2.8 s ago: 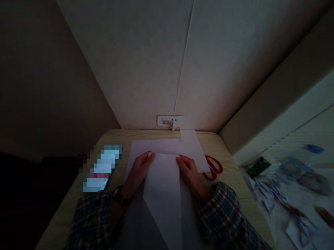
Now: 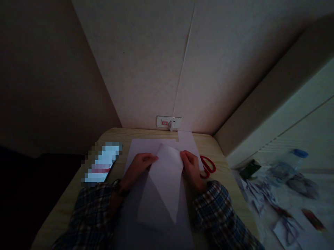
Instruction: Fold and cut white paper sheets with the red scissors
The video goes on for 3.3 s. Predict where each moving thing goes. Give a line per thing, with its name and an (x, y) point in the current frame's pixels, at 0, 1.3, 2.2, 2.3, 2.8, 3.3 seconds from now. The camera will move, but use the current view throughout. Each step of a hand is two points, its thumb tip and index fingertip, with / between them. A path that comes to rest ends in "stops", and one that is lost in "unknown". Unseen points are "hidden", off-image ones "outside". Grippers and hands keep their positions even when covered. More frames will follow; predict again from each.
left hand: (159, 158)/(155, 165) (158, 157)/(157, 162) (153, 151)/(152, 157) (152, 151)/(152, 156) (152, 151)/(151, 155) (157, 155)/(155, 158)
right hand: (181, 153)/(182, 162) (178, 153)/(179, 162) (170, 160)/(175, 170) (170, 160)/(175, 170) (170, 160)/(176, 171) (175, 156)/(178, 166)

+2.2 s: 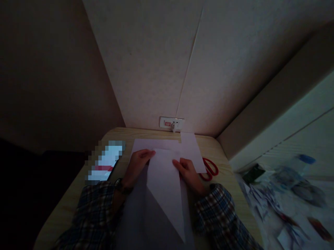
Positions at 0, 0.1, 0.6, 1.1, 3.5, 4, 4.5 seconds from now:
folded white paper sheet: (164, 190) (163, 190) (166, 191) (168, 185) (167, 149) (170, 153) (165, 162)
right hand: (173, 161)/(178, 171) (173, 161)/(177, 172) (173, 161)/(178, 172) (177, 157)/(181, 167) (188, 157)/(184, 158) (182, 157)/(183, 165) (177, 159)/(179, 168)

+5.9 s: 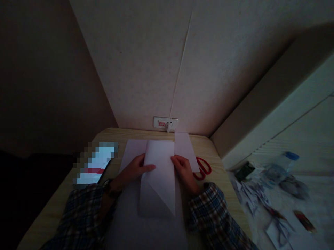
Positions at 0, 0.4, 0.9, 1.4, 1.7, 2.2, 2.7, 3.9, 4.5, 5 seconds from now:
folded white paper sheet: (158, 178) (159, 186) (157, 193) (156, 194) (154, 190) (158, 191) (156, 193) (157, 195) (156, 192) (156, 187)
left hand: (157, 167)/(157, 159) (157, 168)/(157, 160) (158, 169)/(157, 163) (157, 162)/(156, 163) (154, 157)/(155, 159) (155, 159)/(150, 165) (151, 155)/(148, 163) (151, 155)/(151, 153) (152, 156)/(149, 163) (154, 157)/(152, 166)

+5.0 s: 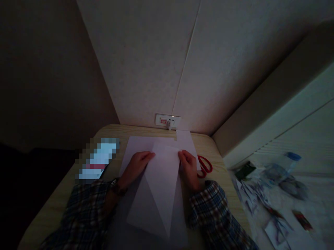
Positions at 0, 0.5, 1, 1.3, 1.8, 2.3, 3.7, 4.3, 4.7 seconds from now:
folded white paper sheet: (158, 184) (158, 178) (158, 174) (158, 172) (162, 168) (165, 167) (160, 174) (160, 172) (161, 167)
right hand: (180, 153)/(179, 160) (180, 152)/(179, 159) (174, 155)/(175, 165) (176, 154)/(177, 164) (180, 153)/(183, 164) (183, 152)/(183, 161) (174, 155)/(178, 165) (177, 154)/(179, 164) (174, 155)/(173, 164)

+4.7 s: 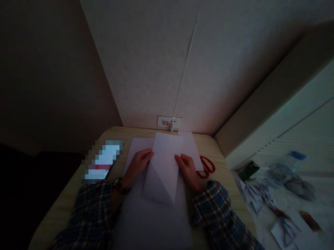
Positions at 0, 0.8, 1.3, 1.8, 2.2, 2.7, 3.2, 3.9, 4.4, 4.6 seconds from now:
folded white paper sheet: (164, 167) (167, 161) (169, 175) (171, 148) (174, 143) (173, 140) (178, 142) (167, 137) (172, 140) (174, 140)
left hand: (156, 154)/(157, 157) (158, 155)/(158, 157) (168, 163)/(172, 169) (148, 148)/(161, 152) (165, 160)/(166, 160) (163, 158)/(160, 168) (166, 162)/(163, 172) (161, 156)/(158, 166) (164, 159)/(162, 169) (164, 160)/(161, 170)
right hand: (176, 156)/(176, 165) (178, 155)/(173, 161) (174, 162)/(168, 159) (182, 152)/(183, 156) (185, 151)/(186, 156) (169, 159)/(171, 161) (200, 144)/(201, 149) (178, 157)/(179, 151) (171, 160)/(171, 155) (175, 159)/(176, 157)

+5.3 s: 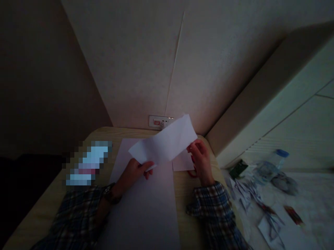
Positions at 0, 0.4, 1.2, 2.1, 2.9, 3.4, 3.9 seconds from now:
folded white paper sheet: (164, 142) (165, 143) (161, 144) (145, 154) (152, 160) (153, 189) (153, 189)
left hand: (154, 162)/(151, 171) (155, 162)/(155, 168) (139, 149)/(138, 154) (131, 142)/(139, 139) (142, 152)/(146, 147) (153, 165)/(159, 161) (154, 161)/(159, 156)
right hand: (191, 145)/(191, 146) (171, 155)/(172, 155) (185, 147)/(184, 150) (172, 160)/(164, 154) (167, 156)/(165, 153) (168, 156)/(166, 157) unknown

